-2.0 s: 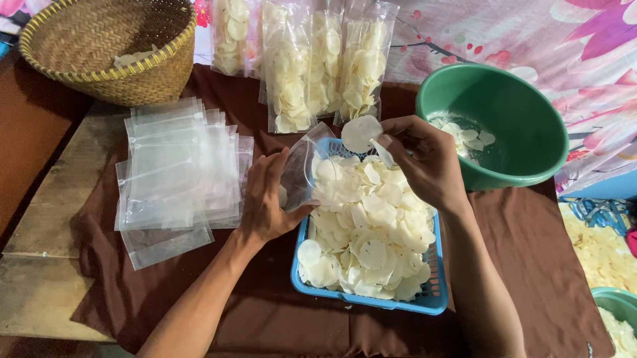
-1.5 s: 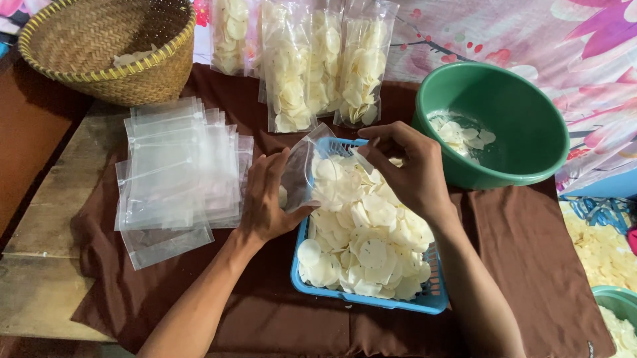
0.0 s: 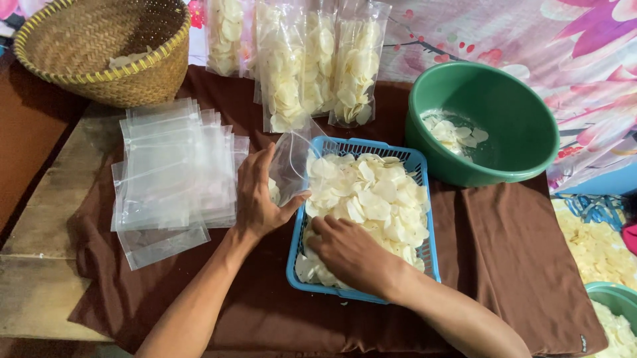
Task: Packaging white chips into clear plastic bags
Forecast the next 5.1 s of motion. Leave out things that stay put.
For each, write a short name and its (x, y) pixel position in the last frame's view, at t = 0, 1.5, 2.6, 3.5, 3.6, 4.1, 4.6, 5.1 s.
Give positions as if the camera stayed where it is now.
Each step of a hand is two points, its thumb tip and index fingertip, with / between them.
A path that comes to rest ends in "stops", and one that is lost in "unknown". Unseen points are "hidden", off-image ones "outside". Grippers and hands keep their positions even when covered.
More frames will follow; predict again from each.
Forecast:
clear plastic bag: (291, 167) (295, 168) (305, 172) (303, 169) (303, 169) (301, 170) (302, 170) (307, 175)
round white chip: hidden (367, 157) (373, 135) hidden hidden hidden hidden hidden
round white chip: hidden hidden hidden hidden hidden (371, 173) (369, 170) (340, 166)
left hand: (310, 194)/(273, 145) (314, 195)/(275, 147) (320, 201)/(288, 149) (314, 200)/(283, 149) (314, 200)/(283, 149) (316, 201)/(282, 149) (316, 200)/(284, 150) (323, 203)/(291, 152)
right hand: (323, 249)/(317, 246) (376, 153)/(374, 154) (376, 139)/(389, 130) (362, 202)/(358, 182) (361, 209)/(357, 188) (376, 168)/(373, 157) (379, 169)/(375, 163) (355, 159)/(354, 151)

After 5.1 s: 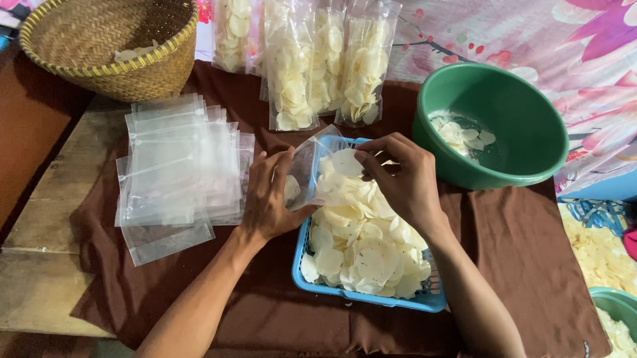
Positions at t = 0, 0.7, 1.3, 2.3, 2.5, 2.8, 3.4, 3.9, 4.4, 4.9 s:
clear plastic bag: (311, 172) (280, 152) (290, 156) (308, 164) (311, 166) (313, 168) (304, 163) (294, 152) (288, 153) (294, 153)
round white chip: hidden hidden hidden (375, 137) (352, 157) (351, 154) hidden hidden hidden hidden
left hand: (326, 200)/(295, 148) (305, 176)/(254, 133) (308, 184)/(277, 139) (311, 189)/(296, 148) (314, 189)/(299, 150) (316, 190)/(301, 150) (314, 186)/(279, 142) (307, 179)/(266, 139) (306, 178)/(258, 136) (307, 181)/(263, 140)
right hand: (360, 156)/(360, 148) (359, 155)/(355, 140) (377, 180)/(376, 169) (387, 140)/(382, 146) (368, 155)/(368, 141) (363, 155)/(371, 152) (358, 158)/(353, 150) unknown

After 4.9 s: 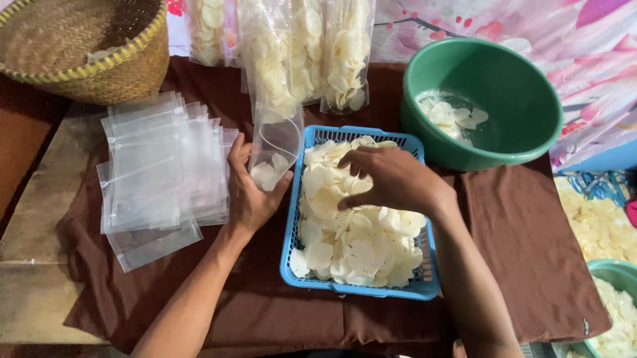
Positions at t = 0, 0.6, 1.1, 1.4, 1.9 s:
clear plastic bag: (276, 147) (281, 153) (286, 156) (290, 157) (250, 148)
round white chip: hidden (339, 147) (336, 129) (326, 141) hidden
left hand: (291, 174)/(242, 136) (294, 182)/(255, 138) (301, 182)/(269, 144) (301, 184)/(272, 144) (287, 178)/(230, 147)
right hand: (342, 206)/(344, 171) (346, 152)/(354, 156) (343, 133)/(353, 131) (326, 158)/(341, 158) (341, 141)/(339, 123)

